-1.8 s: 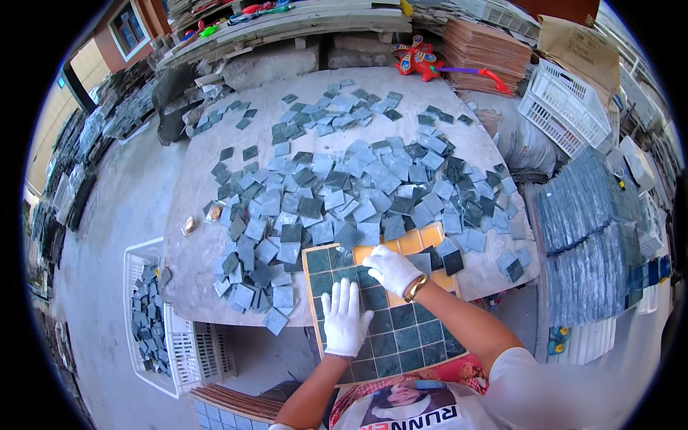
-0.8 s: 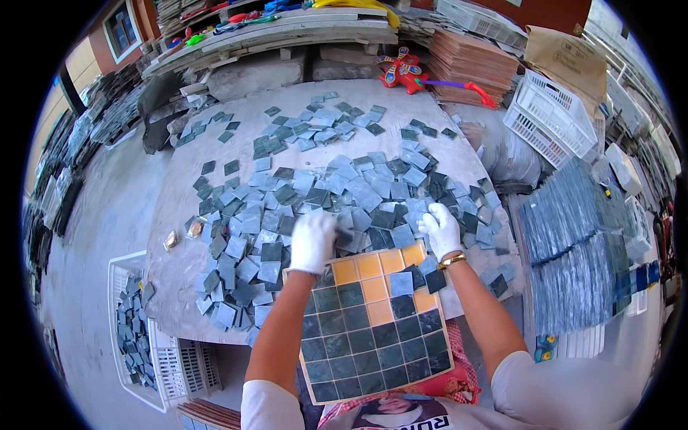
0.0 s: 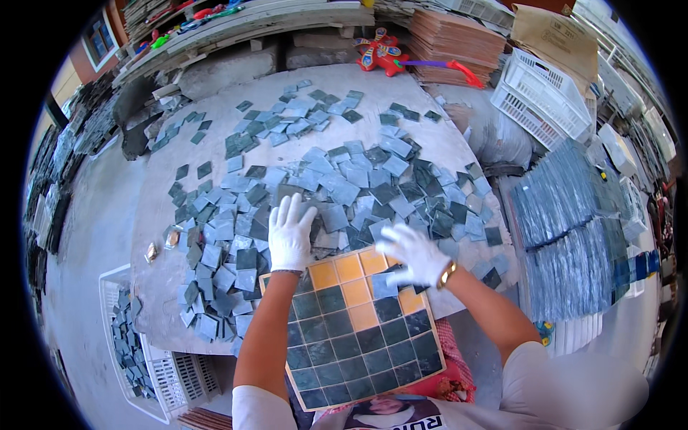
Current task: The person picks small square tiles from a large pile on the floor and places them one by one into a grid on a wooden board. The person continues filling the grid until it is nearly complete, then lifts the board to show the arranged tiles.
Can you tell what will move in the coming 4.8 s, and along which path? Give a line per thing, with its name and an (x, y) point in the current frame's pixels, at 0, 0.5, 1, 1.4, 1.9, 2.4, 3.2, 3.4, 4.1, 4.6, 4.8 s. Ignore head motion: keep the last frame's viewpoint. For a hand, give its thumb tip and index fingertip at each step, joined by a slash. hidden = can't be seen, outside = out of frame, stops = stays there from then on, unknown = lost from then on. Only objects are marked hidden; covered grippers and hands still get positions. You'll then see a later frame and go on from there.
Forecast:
dark charcoal square tile: hidden (389, 271) (384, 267) (380, 263) (375, 259) stops
dark green square tile: hidden hidden hidden (451, 232) (364, 309) (365, 316) stops
dark slate square tile: hidden hidden hidden hidden (451, 253) (449, 253) (437, 276) stops
dark green square tile: hidden hidden hidden hidden hidden hidden hidden hidden (465, 205) (473, 205) (444, 235)
left hand: (311, 227)/(316, 210) (384, 284)/(379, 256) (389, 268)/(388, 245) (387, 271)/(384, 242) (336, 317)/(332, 296) (356, 327)/(353, 302) (402, 287)/(406, 258) (379, 259)/(377, 232) (428, 225)/(424, 206) (436, 220)/(431, 204) (401, 231)/(393, 204)
right hand: (395, 275)/(385, 243) (435, 235)/(446, 217) (422, 240)/(423, 216) (438, 242)/(445, 233) (364, 304)/(362, 298) (447, 263)/(452, 247) (424, 247)/(423, 227) (433, 245)/(437, 233) (464, 202)/(462, 190) (475, 211)/(473, 190) (451, 233)/(447, 215)

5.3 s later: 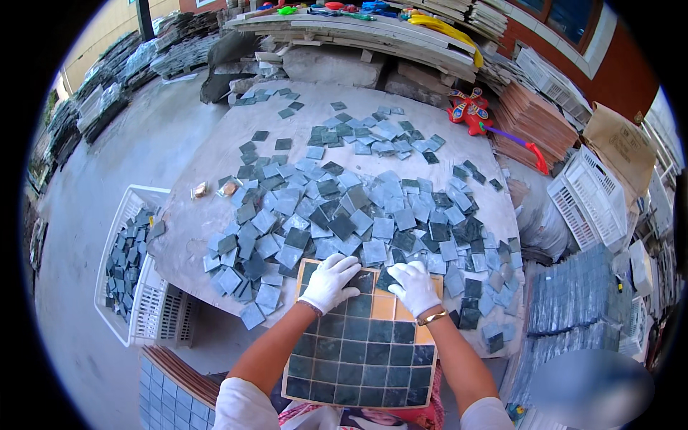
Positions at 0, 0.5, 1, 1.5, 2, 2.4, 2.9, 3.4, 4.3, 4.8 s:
dark green square tile: (346, 275) (355, 278) (364, 281) stops
dark green square tile: hidden hidden hidden hidden hidden hidden (429, 287) (385, 307) hidden hidden
dark green square tile: hidden hidden hidden hidden hidden hidden (435, 284) (403, 308) (400, 308) hidden
left hand: (356, 292)/(359, 266) (387, 306)/(378, 268) (379, 353)/(385, 317) (424, 337)/(428, 301) (423, 351)/(427, 319) (425, 350)/(429, 318) (424, 298)/(435, 261) (374, 320)/(379, 291) (391, 323)/(398, 293) (410, 329)/(413, 296)
right hand: (391, 287)/(390, 271) (425, 287)/(428, 272) (423, 314)/(427, 299) (460, 253)/(464, 248) (460, 247)/(462, 228) (453, 252)/(455, 238) (435, 284)/(423, 284) (405, 301)/(400, 292) (443, 278)/(447, 272) (458, 249)/(453, 242)

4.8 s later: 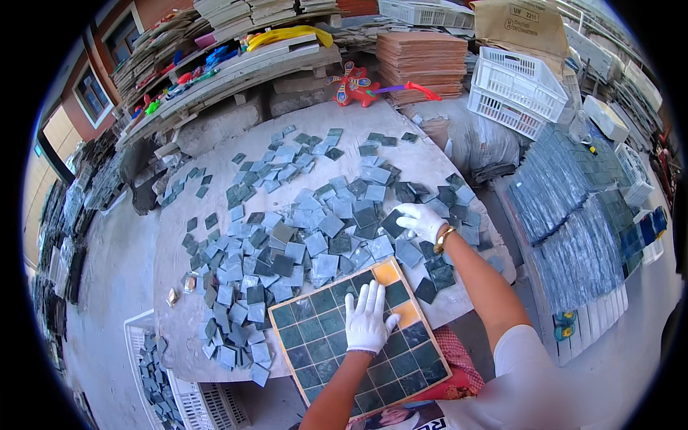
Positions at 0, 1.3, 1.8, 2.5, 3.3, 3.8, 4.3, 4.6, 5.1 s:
dark green square tile: hidden hidden hidden hidden hidden (363, 249) (369, 248) (384, 242) (406, 314)
left hand: (396, 315)/(380, 286) (399, 327)/(382, 299) (398, 325)/(383, 298) (396, 311)/(378, 282) (411, 310)/(398, 283) (414, 307)/(401, 279) unknown
right hand: (397, 221)/(392, 216) (375, 248)/(394, 228) (378, 252)/(389, 229) (387, 269)/(383, 262) (376, 231)/(381, 218) (359, 258)/(366, 243) (376, 255)/(377, 237) (389, 259)/(392, 235) (413, 321)/(409, 311)

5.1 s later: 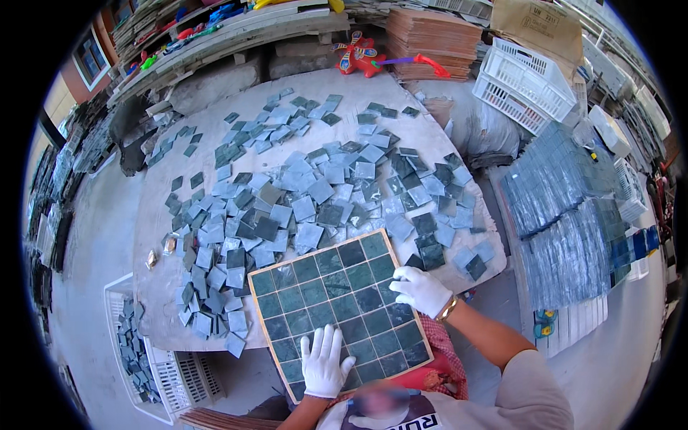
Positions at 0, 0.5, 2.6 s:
left hand: (354, 358)/(338, 330) (298, 351)/(271, 330) (287, 407)/(293, 387)
right hand: (397, 299)/(394, 289) (381, 320)/(381, 280) (306, 287)/(297, 256)

